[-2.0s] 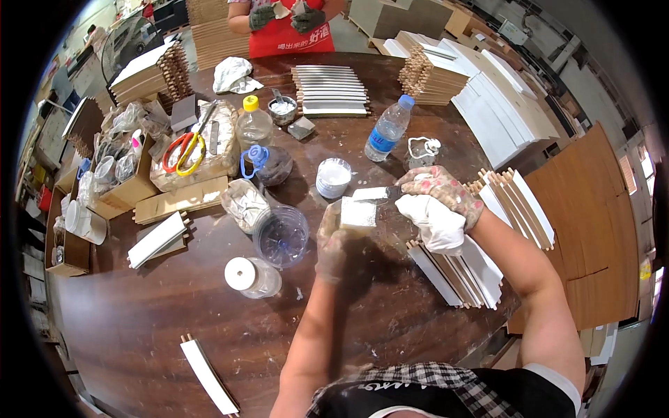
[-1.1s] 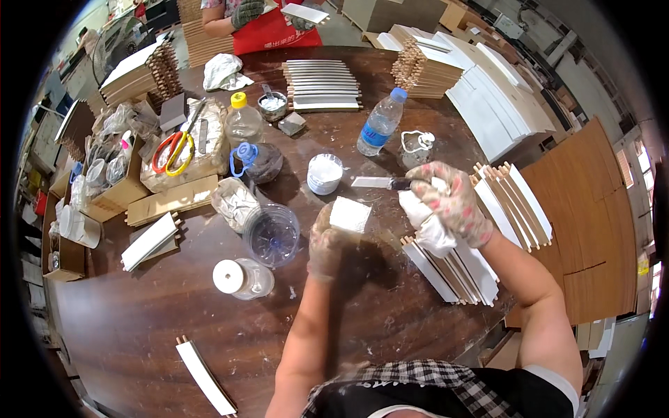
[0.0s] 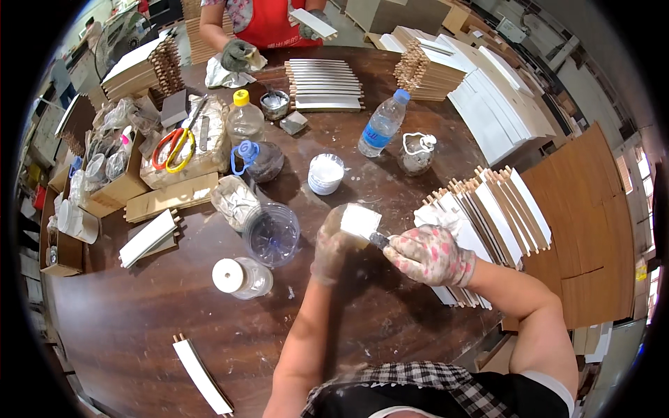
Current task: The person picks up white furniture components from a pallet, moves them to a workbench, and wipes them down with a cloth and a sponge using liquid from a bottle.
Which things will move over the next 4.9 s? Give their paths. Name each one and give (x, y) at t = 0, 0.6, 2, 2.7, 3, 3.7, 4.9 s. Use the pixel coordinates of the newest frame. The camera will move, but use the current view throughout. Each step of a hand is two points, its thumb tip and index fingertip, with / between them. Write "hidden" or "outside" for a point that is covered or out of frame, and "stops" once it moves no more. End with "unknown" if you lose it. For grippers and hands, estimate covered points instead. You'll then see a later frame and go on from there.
yellow sponge: (359, 225) (357, 225) (355, 221) (385, 264) (379, 270) (348, 223) (416, 346)
white cloth: (437, 220) (425, 237) (384, 176) (356, 183) (379, 195) (381, 198) (472, 349)
black-handled putty knife: (374, 238) (374, 211) (346, 154) (322, 168) hidden hidden hidden
clear blue cut-off plastic container: (272, 234) (272, 234) (272, 234) (275, 233) (300, 156) (325, 171) (325, 171)
left hand: (352, 234)/(360, 213) (350, 235)/(360, 226) (345, 225)/(351, 206) (369, 262)/(377, 242) (368, 266)/(382, 251) (334, 237)/(341, 206) (394, 339)/(408, 335)
right hand: (404, 259)/(390, 253) (399, 199)/(396, 198) (363, 147)/(363, 139) (313, 228)/(299, 231) (343, 165)/(329, 162) (361, 174)/(359, 175) (419, 365)/(426, 351)

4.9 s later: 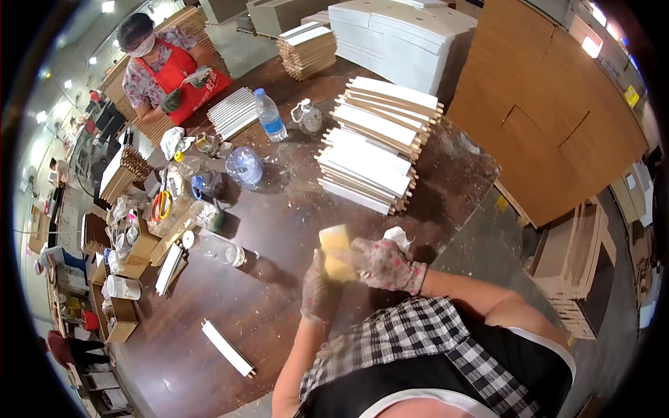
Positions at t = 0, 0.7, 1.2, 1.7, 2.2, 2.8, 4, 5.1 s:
yellow sponge: (337, 253) (332, 282) (365, 278) (420, 247) (416, 209) (406, 232) (415, 227) (412, 223)
white cloth: (397, 239) (371, 309) (391, 313) (436, 283) (440, 234) (433, 252) (446, 237) (439, 238)
clear bottle with white cap: (215, 248) (215, 248) (219, 247) (242, 208) (237, 213) stops
bunch of white slats with dowels: hidden hidden hidden hidden (344, 191) (352, 202) (354, 208) (347, 215)
left hand: (315, 254)/(336, 249) (240, 348)/(220, 342) (236, 254)/(207, 254) (253, 226)/(229, 225) (294, 182)/(300, 176) (302, 176)/(304, 172) (314, 157)/(316, 166) (299, 179)/(307, 178)
right hand: (347, 269)/(334, 251) (348, 284)/(339, 265) (375, 285)/(372, 265) (432, 261)/(424, 246) (431, 215)/(418, 203) (418, 234)/(408, 216) (428, 233)/(413, 218) (425, 226)/(412, 208)

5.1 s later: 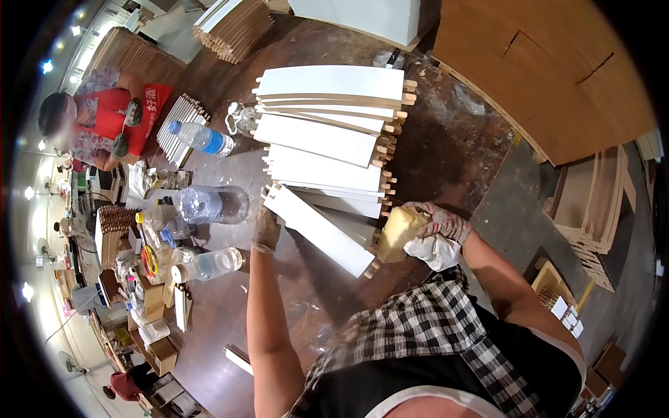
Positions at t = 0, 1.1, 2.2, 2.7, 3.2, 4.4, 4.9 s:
yellow sponge: (398, 234) (375, 287) (339, 262) (356, 279) (350, 262) (250, 351) (254, 358)
white cloth: (434, 251) (412, 290) (382, 271) (388, 304) (388, 291) (297, 374) (303, 381)
bunch of white slats with dowels: (322, 230) (305, 272) (287, 317) (281, 325) (276, 357) stops
white slat with dowels: hidden hidden hidden hidden (270, 308) (284, 374) (286, 375)
left hand: (261, 196)/(272, 186) (247, 252)/(264, 242) (277, 310)/(276, 294) (279, 300)/(287, 279) (294, 325)/(259, 315) (293, 384)/(272, 362) (294, 384)/(275, 366)
right hand: (415, 239)/(398, 212) (388, 291)/(372, 274) (353, 253)/(347, 260) (377, 272)/(366, 280) (367, 266)/(355, 267) (265, 362)/(248, 342) (268, 373)/(253, 348)

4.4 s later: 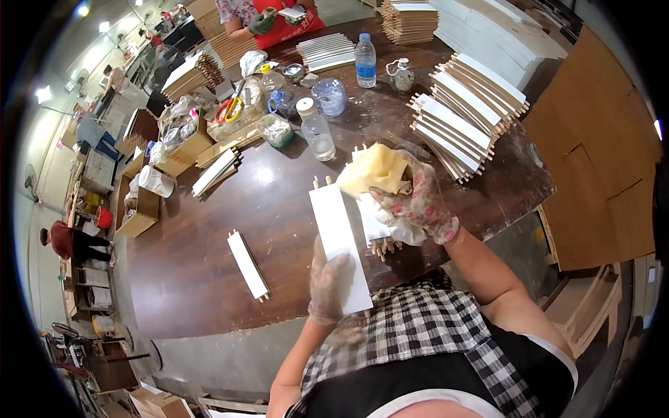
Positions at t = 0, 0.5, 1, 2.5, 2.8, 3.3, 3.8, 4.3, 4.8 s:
yellow sponge: (373, 171) (373, 179) (383, 180) (388, 252) (385, 249) (394, 224) (322, 185) (325, 176) (427, 123)
white cloth: (395, 224) (398, 232) (407, 231) (403, 279) (396, 276) (413, 266) (352, 238) (350, 228) (402, 177)
white slat with dowels: (341, 248) (336, 255) (343, 256) (321, 238) (319, 234) (317, 228) (360, 263) (356, 254) (327, 226)
left hand: (347, 261)/(331, 233) (341, 268)/(327, 240) (346, 269)/(332, 238) (314, 237)/(326, 224) (318, 236)/(320, 222) (308, 227)/(319, 215) (338, 241)/(359, 225) (326, 218)/(352, 210) (304, 221)/(343, 212)
right hand: (377, 192)/(380, 161) (371, 204)/(381, 169) (379, 206)/(388, 174) (395, 277)/(387, 235) (392, 272)/(387, 232) (402, 242)/(402, 200) (324, 200)/(337, 151) (323, 204)/(343, 150) (421, 145)/(421, 125)

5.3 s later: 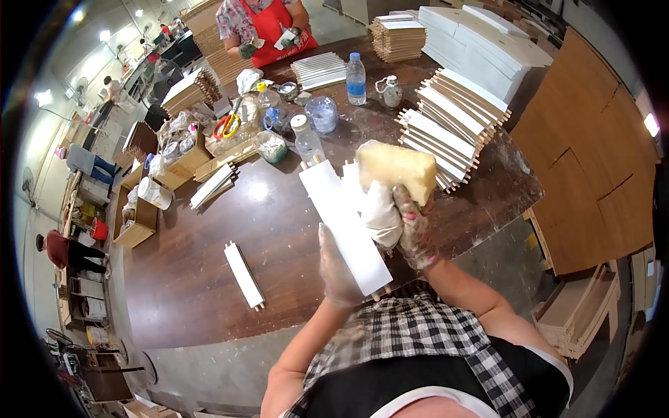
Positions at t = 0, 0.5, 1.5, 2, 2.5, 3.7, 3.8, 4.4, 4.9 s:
yellow sponge: (396, 169) (454, 154) (400, 207) (388, 223) (386, 211) (379, 265) (377, 233) (408, 203) (388, 215)
white cloth: (382, 214) (445, 202) (410, 247) (400, 256) (399, 241) (396, 289) (391, 268) (421, 245) (400, 255)
white slat with dowels: (344, 227) (330, 222) (330, 228) (356, 225) (344, 230) (322, 220) (319, 221) (315, 243) (323, 244)
left hand: (328, 225)/(349, 211) (333, 234)/(331, 207) (338, 255)/(275, 205) (361, 253)/(345, 215) (344, 242)/(330, 211) (313, 222)/(308, 201) (309, 222)/(302, 200) (320, 246)/(315, 241) (319, 239)/(275, 207)
right hand: (397, 198)/(395, 176) (453, 192)/(435, 179) (407, 226)/(404, 195) (398, 254)/(398, 201) (398, 235)/(389, 194) (395, 289)/(378, 228) (393, 276)/(376, 218) (421, 223)/(416, 188) (396, 238)/(396, 197)

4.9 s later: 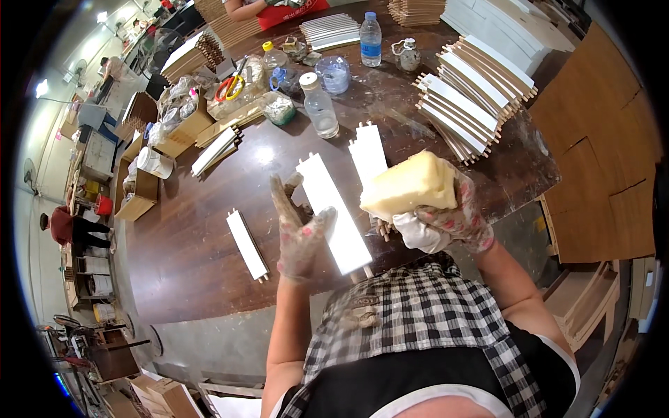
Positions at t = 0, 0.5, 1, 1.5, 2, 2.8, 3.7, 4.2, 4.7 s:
yellow sponge: (409, 186) (382, 237) (369, 132) (372, 246) (403, 138) (307, 150) (320, 104) (265, 300) (405, 165)
white cloth: (420, 232) (401, 262) (384, 175) (391, 272) (415, 191) (342, 203) (337, 147) (318, 313) (409, 212)
white slat with dowels: (333, 214) (325, 219) (326, 228) (301, 203) (304, 194) (336, 232) (341, 234) (304, 230) (232, 233)
left hand: (329, 208)/(282, 173) (314, 198)/(305, 178) (316, 206)/(307, 180) (286, 180)/(285, 164) (297, 185)/(291, 165) (318, 192)/(311, 174) (338, 217)/(351, 227) (296, 230)/(316, 214) (248, 232)/(219, 230)
right hand: (417, 213)/(419, 167) (393, 259)/(380, 211) (371, 160)/(371, 118) (389, 271)/(365, 215) (420, 177)/(407, 141) (314, 189)/(318, 128) (324, 133)/(328, 89) (286, 313)/(258, 269) (437, 172)/(418, 160)

